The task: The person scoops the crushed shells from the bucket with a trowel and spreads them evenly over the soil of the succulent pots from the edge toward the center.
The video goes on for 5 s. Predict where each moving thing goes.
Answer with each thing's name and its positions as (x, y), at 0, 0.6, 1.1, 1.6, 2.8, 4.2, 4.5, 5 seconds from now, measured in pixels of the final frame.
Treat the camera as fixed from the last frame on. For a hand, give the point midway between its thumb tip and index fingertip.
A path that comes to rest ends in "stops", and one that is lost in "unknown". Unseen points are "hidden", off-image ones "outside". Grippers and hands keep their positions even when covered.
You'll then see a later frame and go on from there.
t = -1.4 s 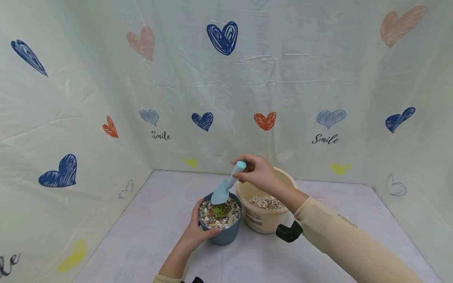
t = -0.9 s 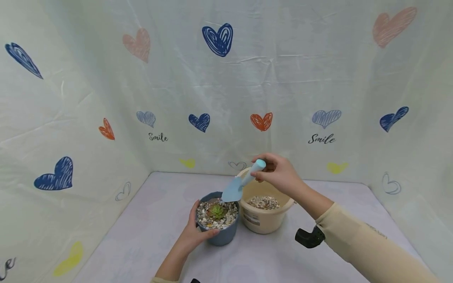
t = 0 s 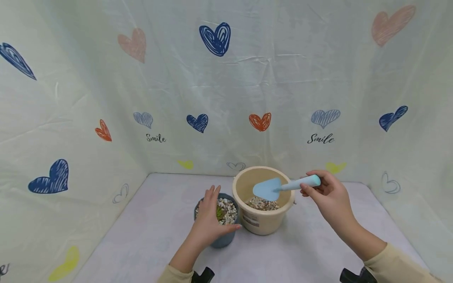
light blue plastic trowel: (282, 187) (284, 187) (284, 187) (279, 190) (275, 198) (267, 198) (268, 198) (270, 195)
left hand: (227, 206) (255, 203) stops
right hand: (302, 182) (299, 182) (294, 182) (285, 186) (279, 194) (276, 191) (279, 189) (285, 188)

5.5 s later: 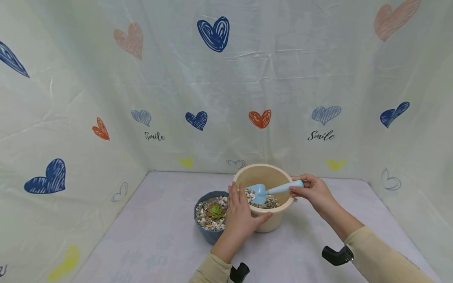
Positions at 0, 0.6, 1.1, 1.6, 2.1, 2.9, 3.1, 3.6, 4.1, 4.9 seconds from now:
light blue plastic trowel: (271, 191) (273, 194) (273, 195) (273, 190) (271, 187) (253, 192) (251, 194) (250, 193) (245, 193) (234, 194)
right hand: (291, 185) (294, 189) (295, 190) (297, 185) (294, 181) (276, 185) (274, 187) (273, 186) (267, 185) (253, 186)

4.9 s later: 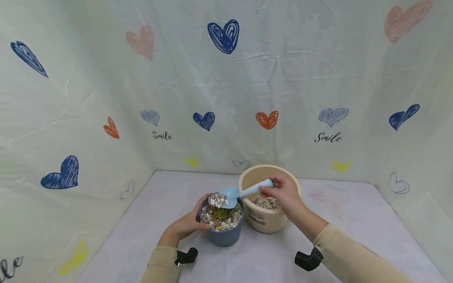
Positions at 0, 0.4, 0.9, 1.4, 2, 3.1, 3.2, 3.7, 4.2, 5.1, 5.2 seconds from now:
light blue plastic trowel: (241, 194) (238, 194) (233, 195) (230, 194) (228, 193) (228, 191) (229, 191) (229, 189) (231, 190) stops
right hand: (259, 186) (255, 185) (248, 184) (242, 182) (237, 179) (235, 177) (235, 176) (235, 175) (236, 176) (239, 178) (239, 178)

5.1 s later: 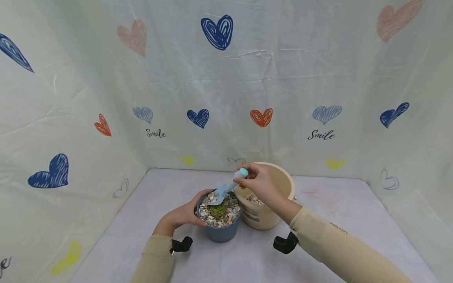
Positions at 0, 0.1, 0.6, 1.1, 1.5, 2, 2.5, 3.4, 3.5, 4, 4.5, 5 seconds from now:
light blue plastic trowel: (228, 189) (228, 188) (226, 188) (226, 188) (226, 188) (227, 187) (228, 186) (228, 184) (227, 184) (231, 184) (246, 177) (270, 176)
right hand: (233, 176) (233, 176) (232, 176) (231, 175) (231, 176) (232, 174) (232, 174) (231, 171) (231, 171) (234, 171) (255, 166) (286, 167)

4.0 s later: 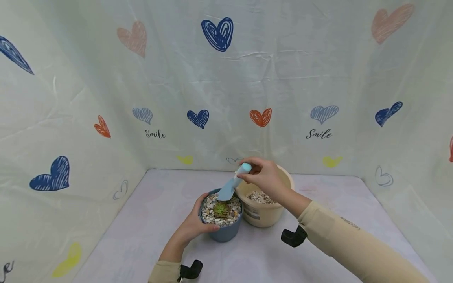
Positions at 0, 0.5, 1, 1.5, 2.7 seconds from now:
light blue plastic trowel: (233, 183) (247, 177) (271, 175) (274, 187) hidden
right hand: (235, 170) (256, 166) (286, 166) (289, 179) unknown

